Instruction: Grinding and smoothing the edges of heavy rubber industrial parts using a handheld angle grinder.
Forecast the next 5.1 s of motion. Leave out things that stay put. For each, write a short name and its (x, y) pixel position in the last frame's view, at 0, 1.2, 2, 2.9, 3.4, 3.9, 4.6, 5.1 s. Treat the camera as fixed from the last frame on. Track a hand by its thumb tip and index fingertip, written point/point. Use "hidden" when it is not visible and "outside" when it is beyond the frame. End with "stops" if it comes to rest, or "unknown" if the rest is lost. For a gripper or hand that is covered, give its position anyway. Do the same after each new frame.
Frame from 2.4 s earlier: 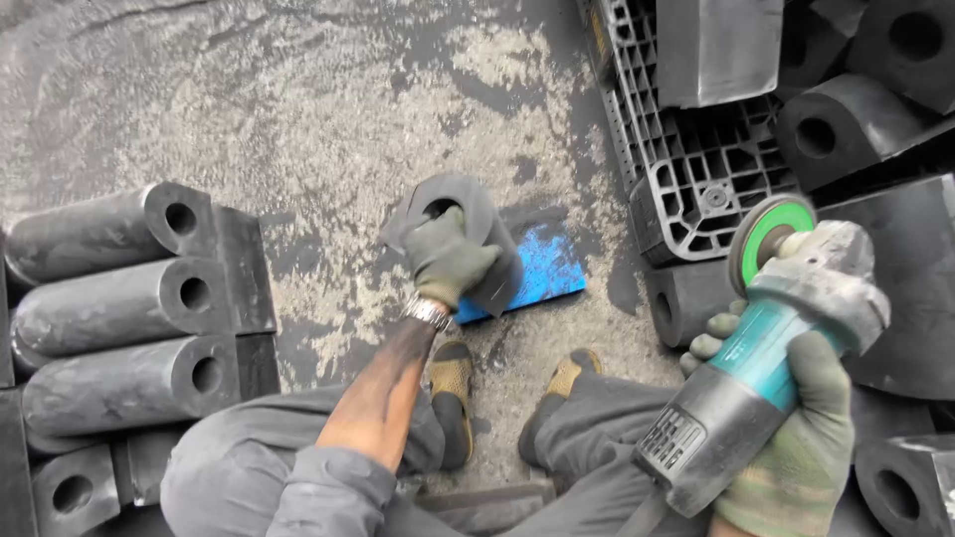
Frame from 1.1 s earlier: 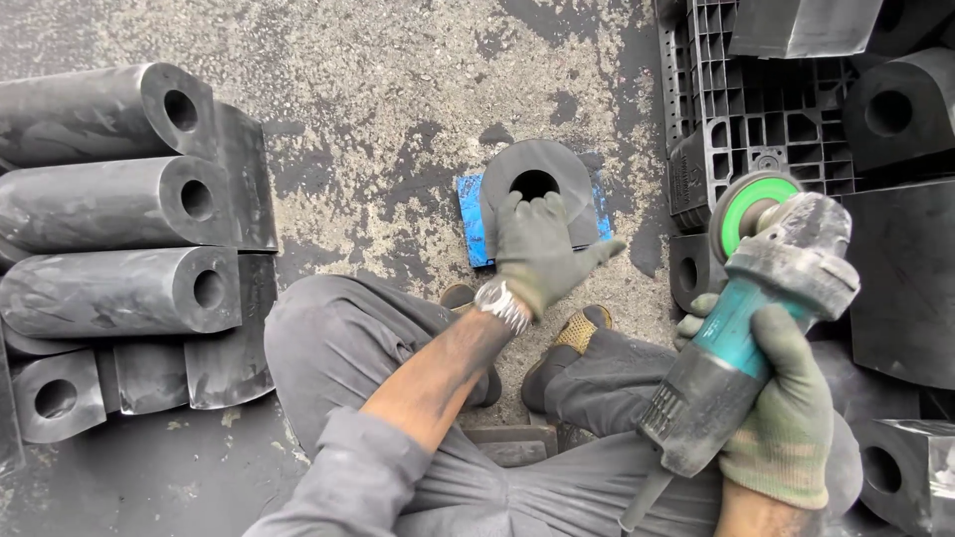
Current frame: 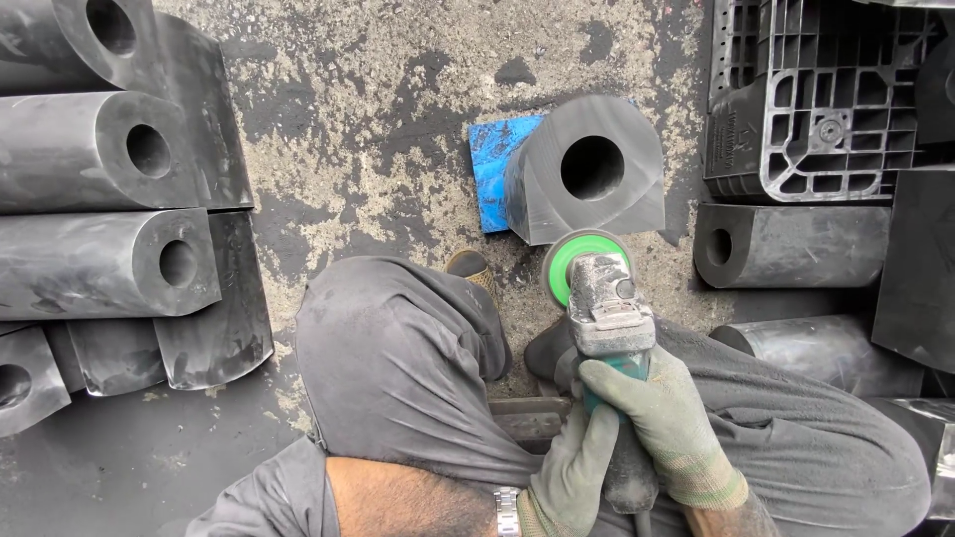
teal angle grinder with green disc: (615, 358) (627, 366) (635, 368) (695, 361) (685, 353) (671, 347) (646, 336) (655, 352)
left hand: (602, 415)/(591, 377) (614, 420)/(605, 384) (621, 422)/(626, 409) (675, 443)/(685, 417) (666, 408)/(642, 409) (653, 402)/(644, 402) (635, 413)/(644, 388) (641, 429)/(650, 408)
right hand: (591, 368)/(587, 358) (603, 371)/(596, 363) (614, 365)/(604, 359) (686, 353)/(663, 347) (675, 340)/(653, 333) (654, 338)/(640, 333) (628, 330)/(619, 324) (635, 346)/(622, 342)

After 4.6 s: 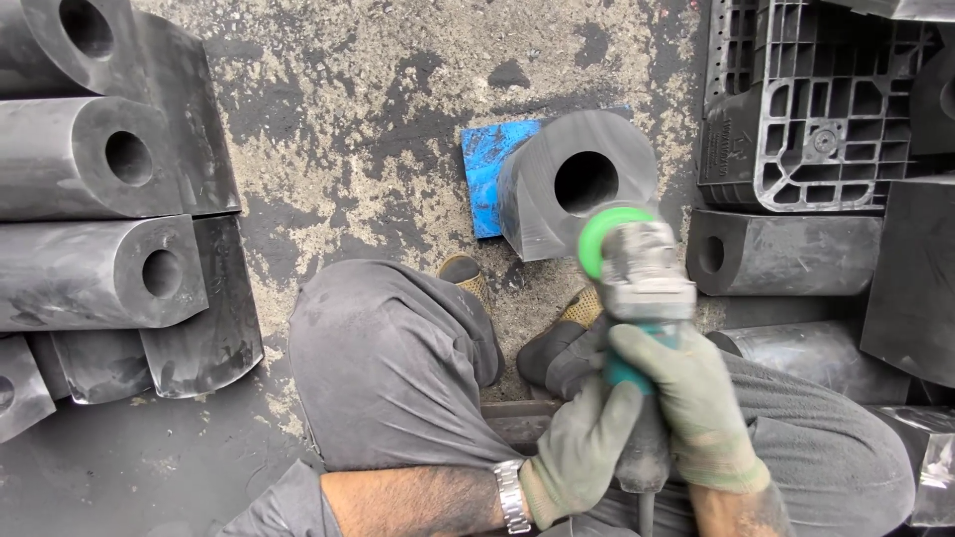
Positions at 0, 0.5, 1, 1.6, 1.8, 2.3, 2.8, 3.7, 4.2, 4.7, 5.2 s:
teal angle grinder with green disc: (642, 337) (651, 353) (656, 354) (644, 357) (600, 338) (595, 328) (593, 325) (614, 325) (668, 349) (651, 365) (651, 361)
left hand: (633, 414)/(640, 388) (638, 430)/(646, 408) (642, 424)/(639, 413) (636, 415)/(639, 396) (615, 411)/(623, 390) (586, 385)/(602, 359) (582, 382)/(587, 342) (604, 384)/(610, 373) (657, 413)/(637, 415) (645, 425)/(635, 409) (644, 424)/(626, 421)
right hand: (625, 331)/(615, 326) (632, 347)/(618, 343) (640, 350)/(628, 341) (627, 354)/(616, 341) (573, 345)/(571, 333) (565, 332)/(564, 325) (564, 327)/(560, 317) (591, 326)/(588, 324) (653, 345)/(639, 337) (633, 364)/(622, 356) (634, 358)/(621, 358)

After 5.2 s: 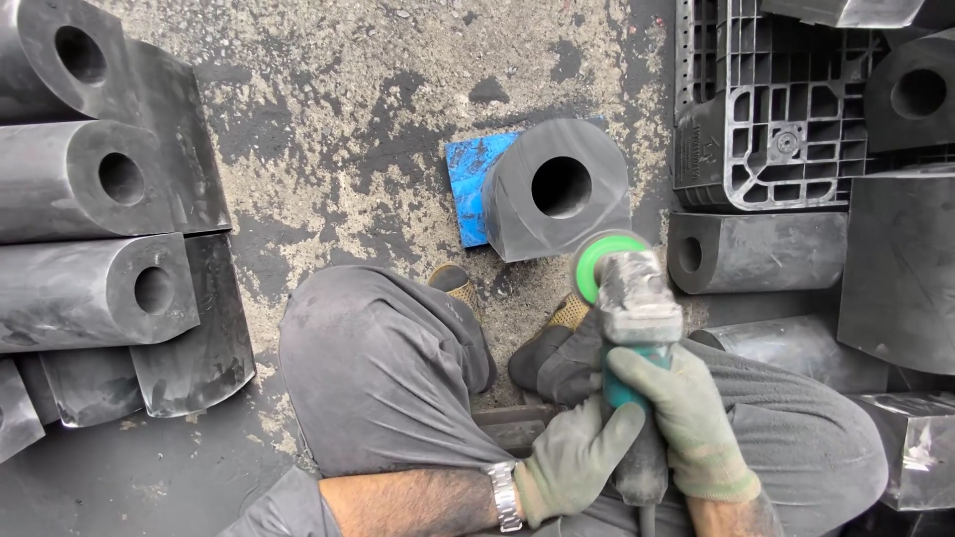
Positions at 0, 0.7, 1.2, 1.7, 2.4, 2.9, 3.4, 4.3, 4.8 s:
teal angle grinder with green disc: (637, 358) (652, 313) (648, 309) (650, 356) (614, 365) (630, 350) (639, 339) (616, 351) (617, 359)
left hand: (633, 419)/(616, 419) (644, 383)/(649, 361) (641, 380)/(646, 356) (639, 413)/(622, 411) (610, 421)/(610, 407) (622, 430)/(638, 403) (624, 416)/(642, 394) (613, 421)/(624, 402) (610, 441)/(624, 415)
right hand: (620, 355)/(609, 356) (639, 301)/(624, 302) (634, 298)/(617, 297) (639, 350)/(621, 347) (592, 364)/(578, 353) (612, 347)/(602, 343) (621, 334)/(609, 327) (596, 350)/(585, 343) (595, 362)/(583, 349)

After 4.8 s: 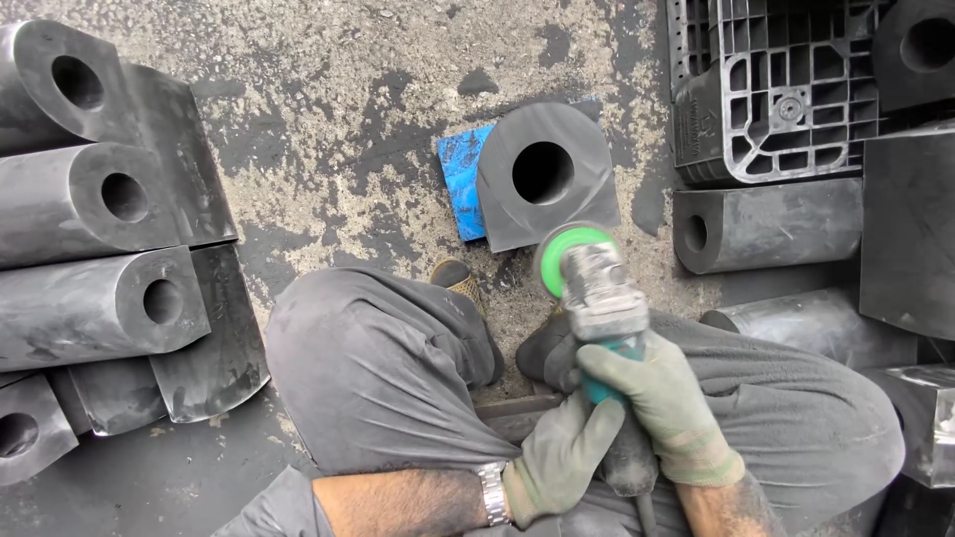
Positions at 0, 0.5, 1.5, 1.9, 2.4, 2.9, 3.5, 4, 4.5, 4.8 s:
teal angle grinder with green disc: (612, 349) (627, 339) (672, 320) (698, 333) (655, 365) (631, 382) (653, 369) (661, 363) (644, 370) (647, 384)
black D-shaped rubber block with bore: (543, 176) (543, 176) (543, 176) (555, 171) (570, 189) (578, 198) stops
left hand: (608, 432)/(621, 406) (614, 421)/(630, 395) (629, 386)/(636, 369) (552, 158)/(459, 101) (559, 161)/(586, 111) (557, 145)/(598, 114) (567, 151)/(594, 110) (559, 159)/(606, 108) (559, 151)/(598, 102) (567, 154)/(598, 107)
right hand: (588, 352)/(578, 341) (608, 336)/(596, 328) (672, 305)/(648, 298) (710, 315)/(680, 303) (656, 359)/(625, 348) (619, 383)/(605, 370) (646, 365)/(628, 353) (658, 356)/(639, 343) (633, 368)/(616, 361) (635, 381)/(618, 370)

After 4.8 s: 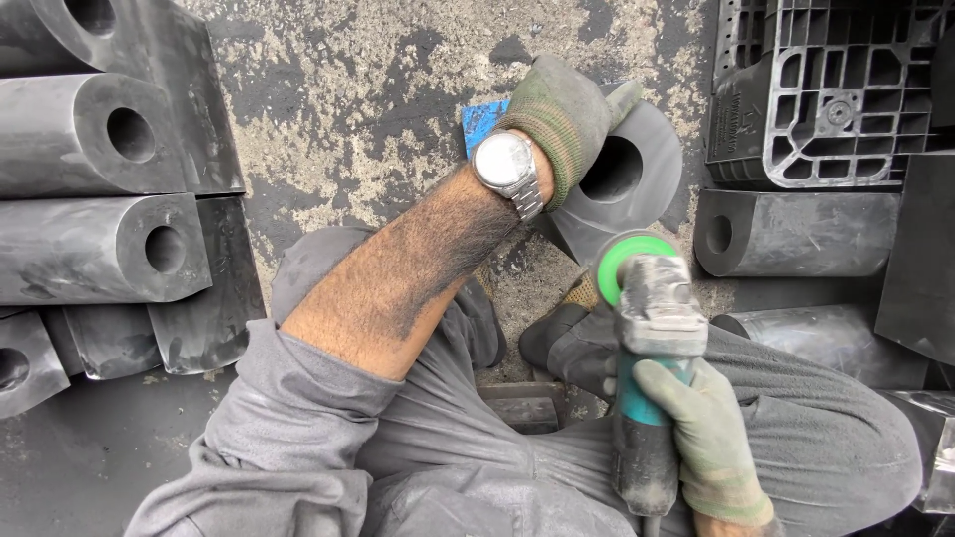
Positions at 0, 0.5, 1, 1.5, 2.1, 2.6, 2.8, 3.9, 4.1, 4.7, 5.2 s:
teal angle grinder with green disc: (652, 370) (647, 364) (627, 365) (627, 348) (627, 339) (611, 323) (649, 358) (641, 356) (620, 328) (615, 310) (676, 358)
left hand: (591, 124)/(629, 75) (589, 116)/(626, 70) (590, 123)/(629, 71) (587, 130)/(631, 76) (596, 121)/(630, 79) (596, 124)/(635, 81) (602, 124)/(636, 84) (634, 107)/(614, 97) (637, 104)/(590, 104) (613, 102)/(610, 89) (596, 140)/(589, 129)
right hand: (641, 366)/(623, 354) (638, 362)/(625, 353) (612, 367)/(602, 349) (617, 344)/(607, 336) (618, 335)/(607, 326) (601, 323)/(592, 314) (643, 352)/(627, 341) (634, 351)/(617, 346) (611, 323)/(599, 327) (605, 304)/(594, 304) (678, 356)/(653, 335)

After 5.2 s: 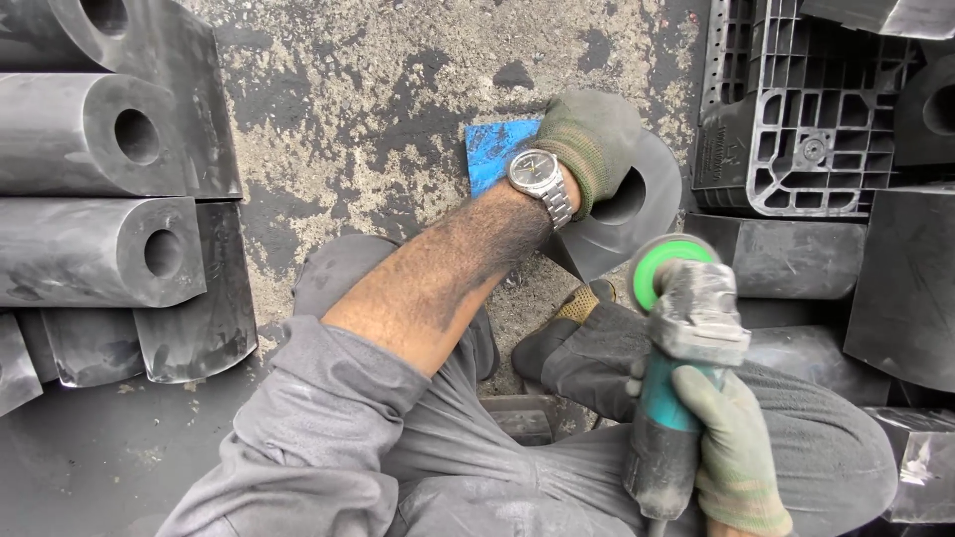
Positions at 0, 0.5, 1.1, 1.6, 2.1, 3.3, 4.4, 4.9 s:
teal angle grinder with green disc: (680, 373) (616, 388) (648, 366) (633, 372) (620, 362) (664, 339) (675, 349) (660, 353)
left hand: (604, 163)/(597, 152) (599, 163)/(636, 144) (575, 129)/(566, 116) (582, 126)/(577, 119) (578, 130)/(579, 119) (580, 130)/(588, 125) (598, 116)/(576, 118) (582, 113)/(585, 119)
right hand: (684, 371)/(658, 350) (608, 386)/(589, 377) (651, 356)/(626, 339) (628, 369)/(604, 362) (612, 360)/(595, 346) (666, 324)/(639, 317) (684, 336)/(648, 330) (666, 345)/(634, 341)

